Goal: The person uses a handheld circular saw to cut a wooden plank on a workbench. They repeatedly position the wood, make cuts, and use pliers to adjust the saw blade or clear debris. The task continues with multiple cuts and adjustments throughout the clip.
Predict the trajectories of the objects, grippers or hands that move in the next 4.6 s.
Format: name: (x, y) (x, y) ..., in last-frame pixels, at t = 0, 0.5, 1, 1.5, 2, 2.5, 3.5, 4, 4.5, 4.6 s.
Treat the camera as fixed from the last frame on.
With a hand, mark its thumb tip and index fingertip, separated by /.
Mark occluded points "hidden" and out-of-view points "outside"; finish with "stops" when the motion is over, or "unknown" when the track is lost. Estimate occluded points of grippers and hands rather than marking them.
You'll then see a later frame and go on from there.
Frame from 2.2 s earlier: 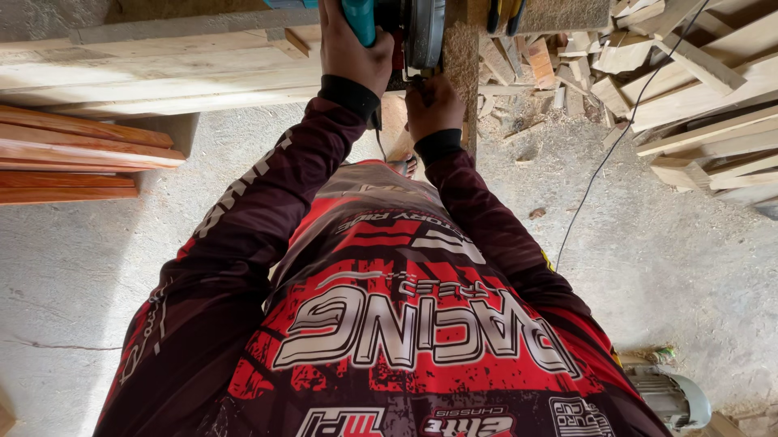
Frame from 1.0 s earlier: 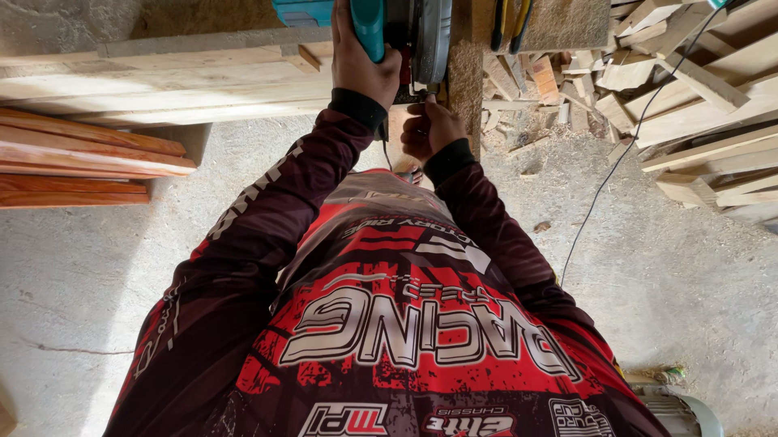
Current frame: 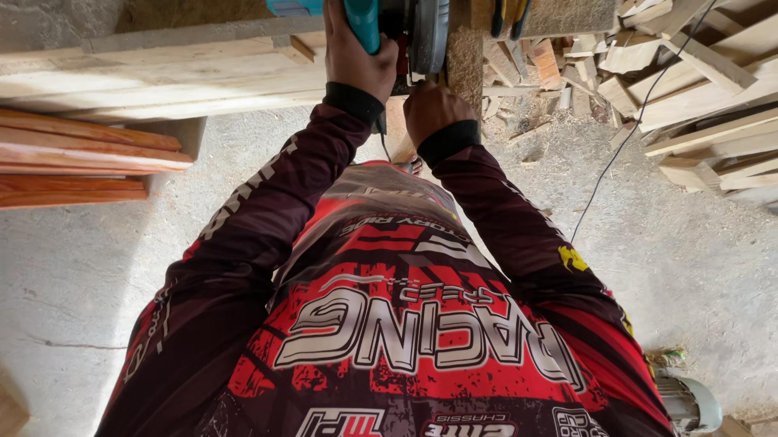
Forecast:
teal circular saw: (383, 17) (375, 8) outside (407, 14) (402, 15) (413, 5) outside outside outside outside
yellow-handled pliers: (509, 15) (509, 15) (509, 15) (509, 15) (509, 15) (509, 15) outside outside outside outside
left hand: (384, 31)/outside (377, 41)/outside (407, 63)/outside (430, 78)/(379, 8) (426, 74)/outside (431, 68)/outside (426, 50)/outside (430, 82)/outside (444, 64)/outside (441, 71)/outside
right hand: (412, 88)/(427, 102) (408, 97)/(423, 101) outside outside outside outside (524, 22)/outside outside outside outside

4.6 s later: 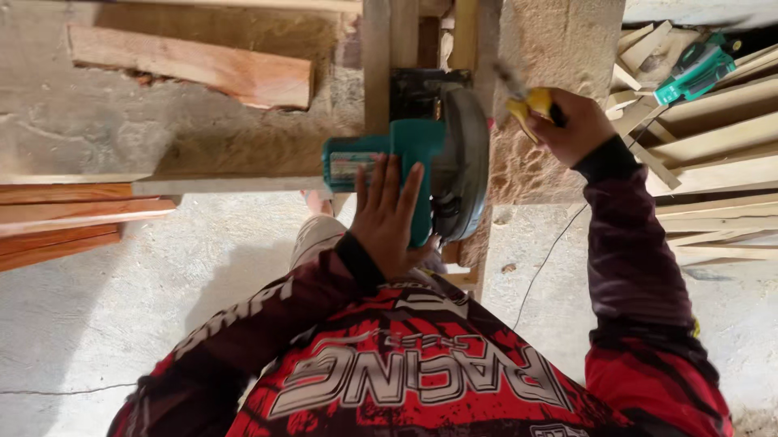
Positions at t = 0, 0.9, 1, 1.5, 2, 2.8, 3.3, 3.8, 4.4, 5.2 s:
teal circular saw: (416, 160) (414, 158) (414, 159) (414, 158) (412, 156) (425, 205) (443, 240) stops
yellow-handled pliers: (525, 103) (467, 84) (467, 90) (468, 96) (471, 93) (422, 278) (430, 279) (413, 262) (403, 255) (422, 251)
left hand: (436, 236)/(415, 165) (429, 252)/(409, 176) (430, 252)/(410, 176) (444, 256)/(418, 178) (439, 244)/(416, 167) (414, 245)/(397, 168) (406, 303)/(395, 271) (406, 287)/(392, 260) (396, 269)/(400, 261) (410, 262)/(401, 252)
right hand: (530, 119)/(525, 101) (496, 92)/(461, 76) (490, 107)/(455, 85) (510, 116)/(484, 88) (497, 109)/(483, 82) (404, 306)/(403, 297) (426, 305)/(410, 286) (403, 278)/(390, 275) (390, 285)/(386, 281) (424, 289)/(407, 269)

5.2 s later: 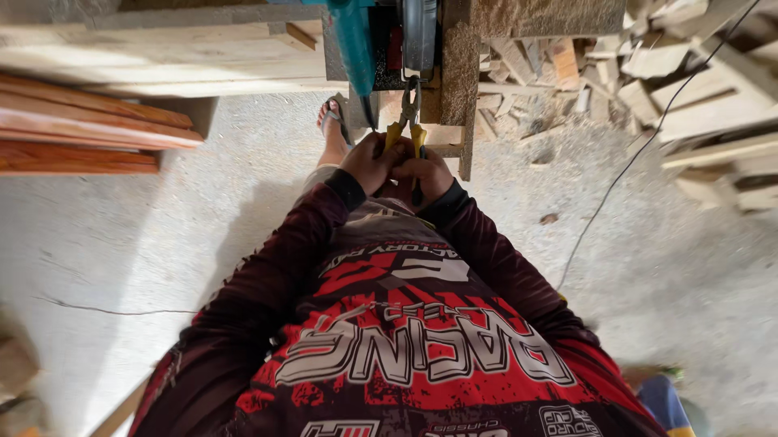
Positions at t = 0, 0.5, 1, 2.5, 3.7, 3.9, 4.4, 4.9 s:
teal circular saw: (371, 27) (371, 27) (371, 27) outside outside outside outside outside
yellow-handled pliers: (407, 127) (532, 54) outside stops
left hand: (397, 147)/(392, 143) (400, 143)/(400, 149) (339, 136)/(344, 123) outside outside outside outside outside
right hand: (404, 168)/(387, 146) (507, 64)/(506, 66) (499, 64)/(529, 33) (378, 84)/(392, 59) (361, 60)/(388, 33) (359, 48)/(376, 42) (354, 75)/(373, 79) (355, 99)/(375, 94)

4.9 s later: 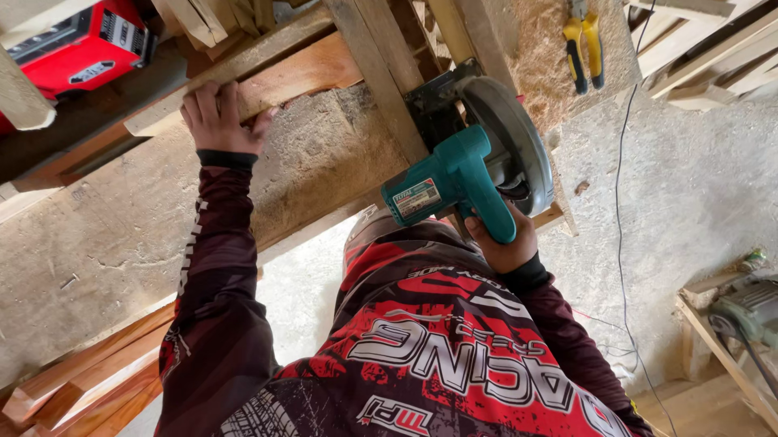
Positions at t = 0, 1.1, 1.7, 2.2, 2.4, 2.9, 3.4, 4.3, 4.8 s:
teal circular saw: (470, 168) (466, 165) (471, 163) (458, 137) (447, 120) (413, 77) (377, 57) (347, 19) outside
short reddish plank with bark edge: (282, 81) (333, 43) (324, 48) (326, 43) (324, 43) (309, 50) (291, 57) (272, 46) (295, 57)
left hand: (273, 106)/(232, 84) (322, 64)/(296, 57) (298, 93)/(273, 18) (291, 88)/(259, 12) (302, 92)/(255, 22) (313, 85)/(264, 21) (309, 86)/(268, 25) (300, 86)/(252, 22) (306, 89)/(266, 37)
right hand: (469, 222)/(479, 208) (465, 226)/(477, 222) (468, 223)/(476, 210) (456, 198)/(469, 196) (444, 179)/(458, 176) (413, 136)/(426, 118) (389, 116)/(403, 104) (361, 77)/(376, 61) (345, 6)/outside

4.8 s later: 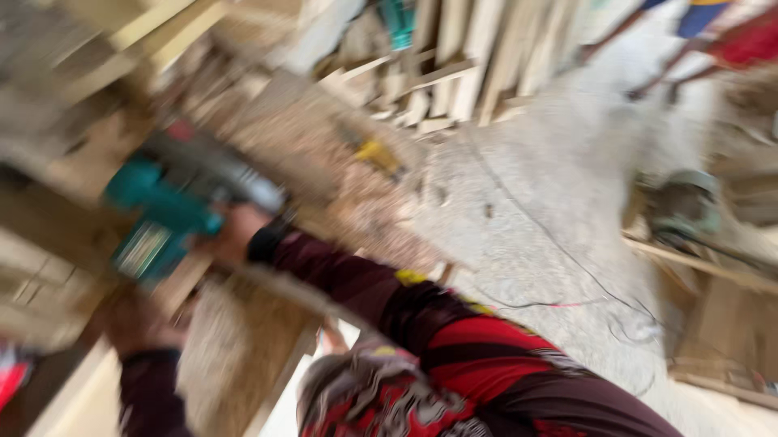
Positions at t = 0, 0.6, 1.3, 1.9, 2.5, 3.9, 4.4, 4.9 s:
teal circular saw: (176, 200) (269, 213) (337, 255) (336, 249) (336, 246) (339, 237) stops
short reddish plank with bark edge: (176, 289) (182, 269) (178, 279) (201, 271) (139, 394) (148, 351) stops
left hand: (198, 308)/(142, 292) (193, 294)/(126, 274) (146, 376)/(127, 367) (207, 327)/(145, 320) (174, 388)/(106, 387) (201, 365)/(171, 350) (197, 368)/(167, 352) (198, 361)/(166, 349)
right hand: (184, 247)/(206, 220) (282, 258)/(288, 250) (356, 302)/(360, 292) (355, 297)/(356, 286) (357, 293)/(357, 284) (357, 281)/(358, 274) stops

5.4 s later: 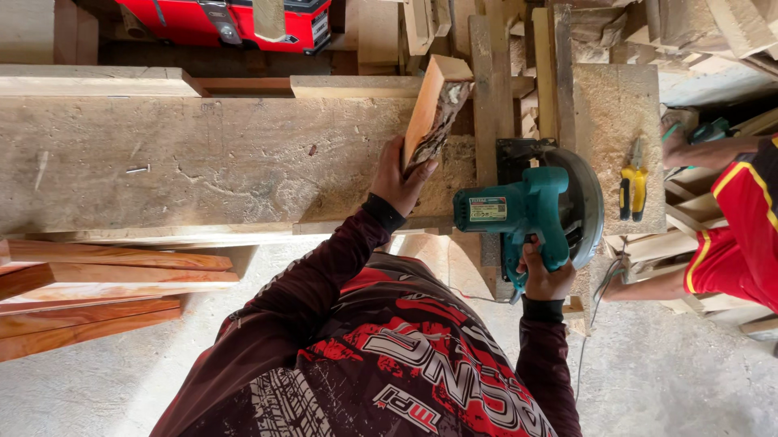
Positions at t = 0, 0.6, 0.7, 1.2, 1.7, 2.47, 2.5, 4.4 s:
short reddish plank with bark edge: (433, 118) (429, 111) (416, 114) (325, 154) (325, 150) stops
left hand: (433, 162)/(411, 141) (421, 156)/(408, 138) (398, 154)/(383, 133) (333, 169)/(324, 128) (337, 162)/(328, 116) (409, 237)/(394, 212) (413, 239)/(398, 214) (326, 403)/(318, 403)
right hand: (529, 246)/(532, 240) (527, 250)/(530, 245) (524, 251)/(529, 250) (514, 255)/(522, 258) (511, 254)/(521, 248) (565, 312)/(562, 303) (564, 312)/(561, 302) unknown

